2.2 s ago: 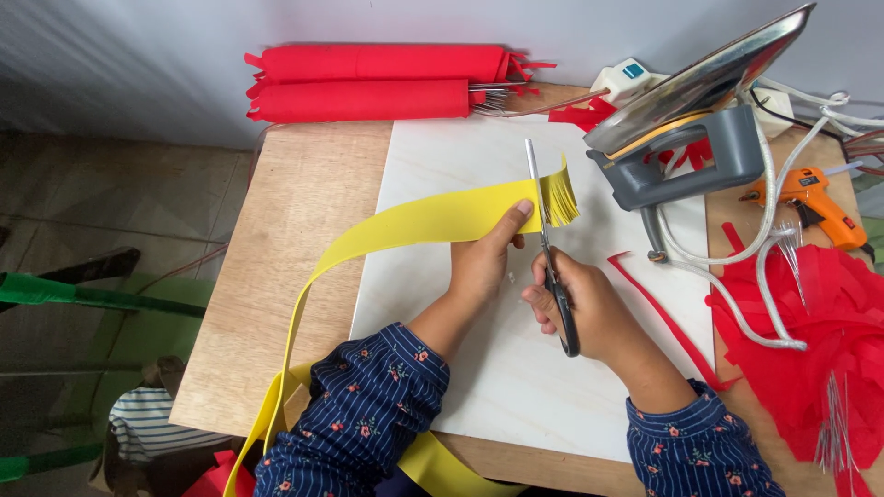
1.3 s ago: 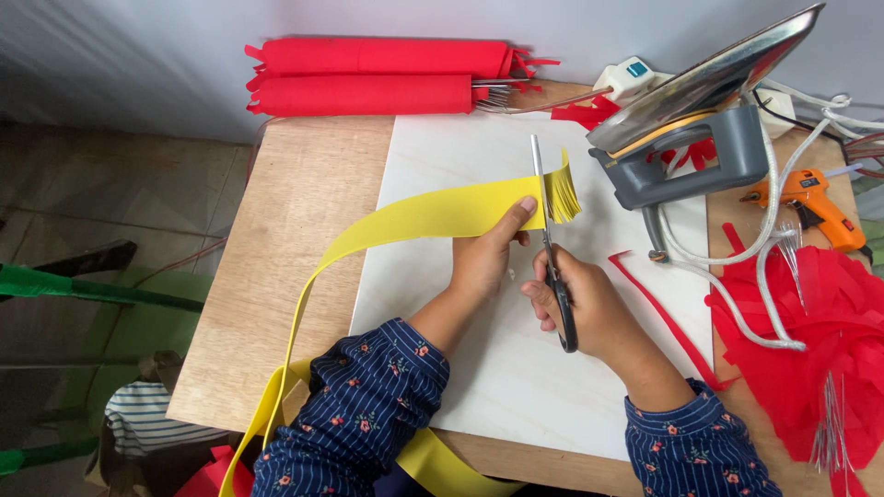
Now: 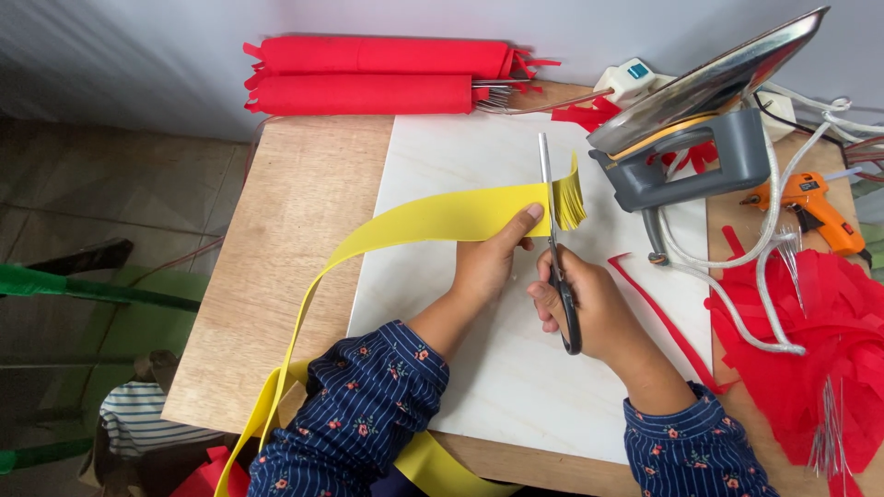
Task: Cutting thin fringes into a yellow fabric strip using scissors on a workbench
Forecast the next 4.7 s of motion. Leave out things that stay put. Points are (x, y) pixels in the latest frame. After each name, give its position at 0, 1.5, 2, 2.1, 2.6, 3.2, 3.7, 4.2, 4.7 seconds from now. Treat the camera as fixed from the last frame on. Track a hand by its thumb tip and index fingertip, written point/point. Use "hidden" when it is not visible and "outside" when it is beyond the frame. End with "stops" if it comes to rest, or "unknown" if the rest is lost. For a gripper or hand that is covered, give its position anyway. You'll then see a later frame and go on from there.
left hand: (539, 208)/(521, 205) (538, 207)/(521, 201) (546, 205)/(528, 205) (545, 208)/(531, 213) (527, 194)/(519, 210) (521, 191)/(502, 179) (524, 195)/(505, 185) (525, 196)/(508, 189) (525, 192)/(512, 191)

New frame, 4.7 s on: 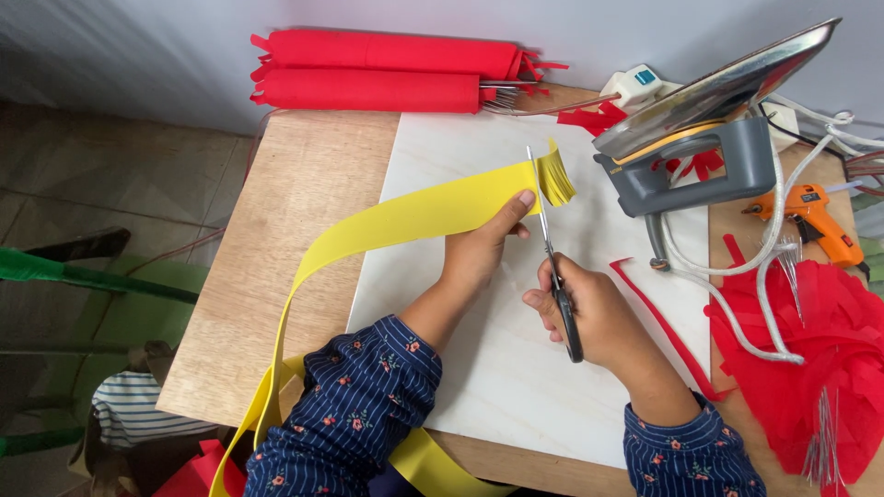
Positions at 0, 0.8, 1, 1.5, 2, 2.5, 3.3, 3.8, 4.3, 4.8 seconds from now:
long yellow fabric strip: (410, 217) (420, 214) (420, 215) (419, 215) (432, 218) (430, 219) (412, 217) (411, 219) (411, 216) (420, 216)
black-handled scissors: (551, 257) (558, 255) (557, 255) (557, 254) (569, 254) (567, 252) (554, 260) stops
left hand: (530, 193)/(516, 192) (540, 204)/(523, 192) (541, 203)/(523, 191) (541, 203)/(527, 191) (557, 219)/(543, 211) (556, 218)/(544, 207) (534, 195)/(516, 185) (532, 196)/(519, 188) (532, 195)/(518, 187) (543, 205)/(532, 196)
right hand: (526, 295)/(541, 294) (530, 290)/(545, 293) (531, 288)/(544, 291) (530, 290)/(545, 291) (540, 283)/(553, 287) (537, 283)/(551, 286) (526, 303)/(542, 294) (527, 299)/(543, 297) stops

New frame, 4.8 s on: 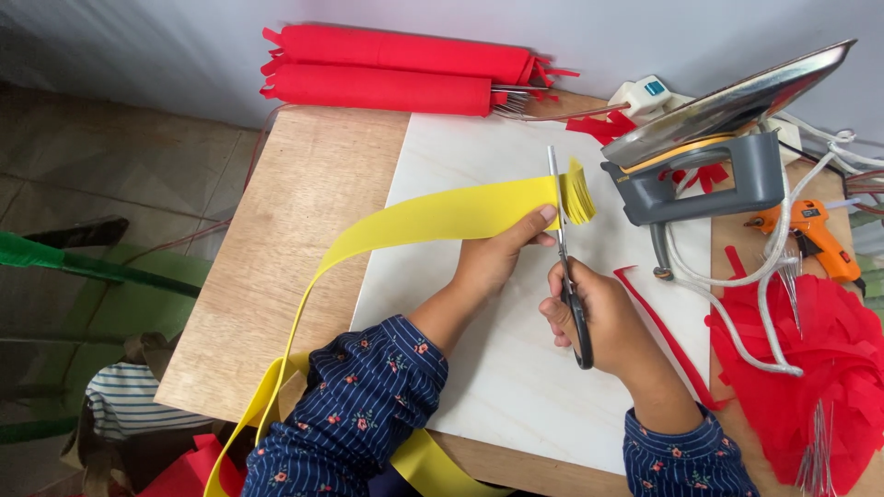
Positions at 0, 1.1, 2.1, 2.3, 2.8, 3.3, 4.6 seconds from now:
left hand: (553, 210)/(541, 201) (565, 221)/(553, 212) (555, 227)/(555, 231) (556, 224)/(556, 232) (552, 217)/(551, 220) (535, 201)/(528, 191) (539, 202)/(535, 199)

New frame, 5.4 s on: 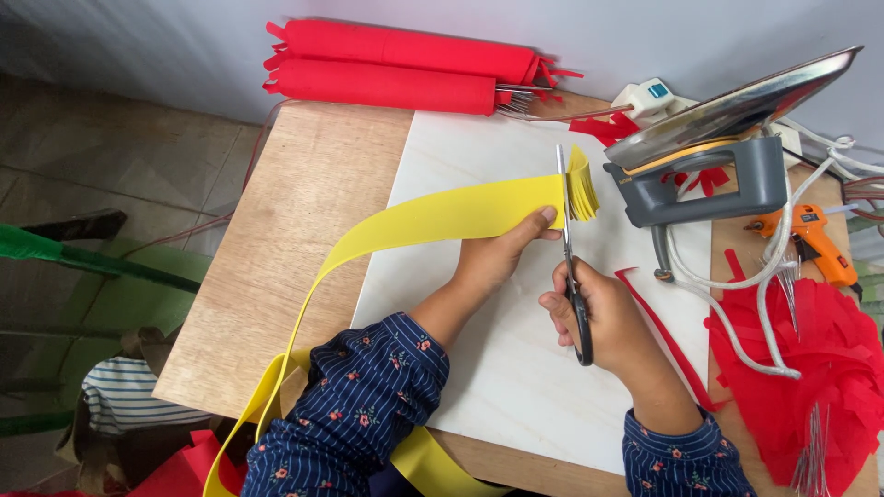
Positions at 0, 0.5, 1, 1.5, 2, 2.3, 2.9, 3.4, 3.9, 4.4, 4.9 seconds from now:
left hand: (556, 210)/(548, 208) (578, 226)/(554, 209) (576, 222)/(556, 207) (575, 221)/(555, 205) (575, 220)/(548, 204) (549, 203)/(543, 199) (550, 204)/(543, 201) (548, 205)/(539, 196) (563, 212)/(549, 203) stops

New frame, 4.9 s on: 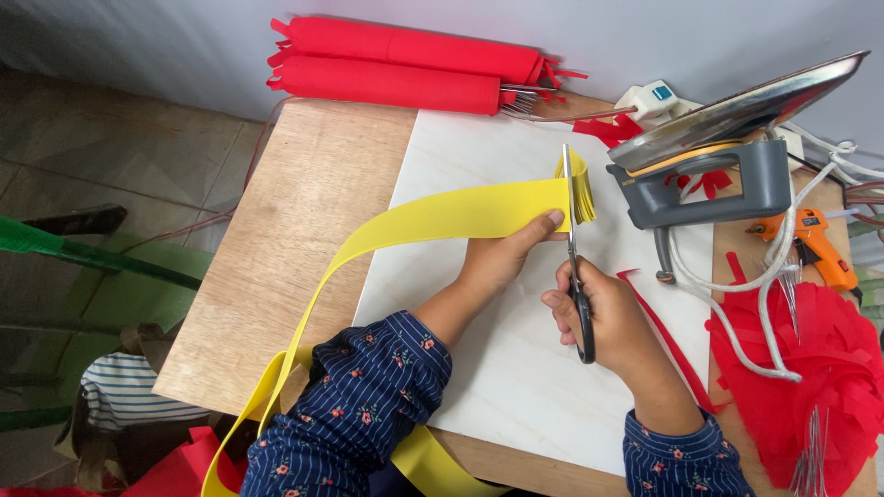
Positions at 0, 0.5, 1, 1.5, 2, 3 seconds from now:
left hand: (569, 212)/(556, 202) (568, 210)/(557, 206) (549, 204)/(541, 197) stops
right hand: (544, 292)/(557, 296) (544, 292)/(557, 295) (535, 313)/(553, 304) (536, 303)/(554, 300) stops

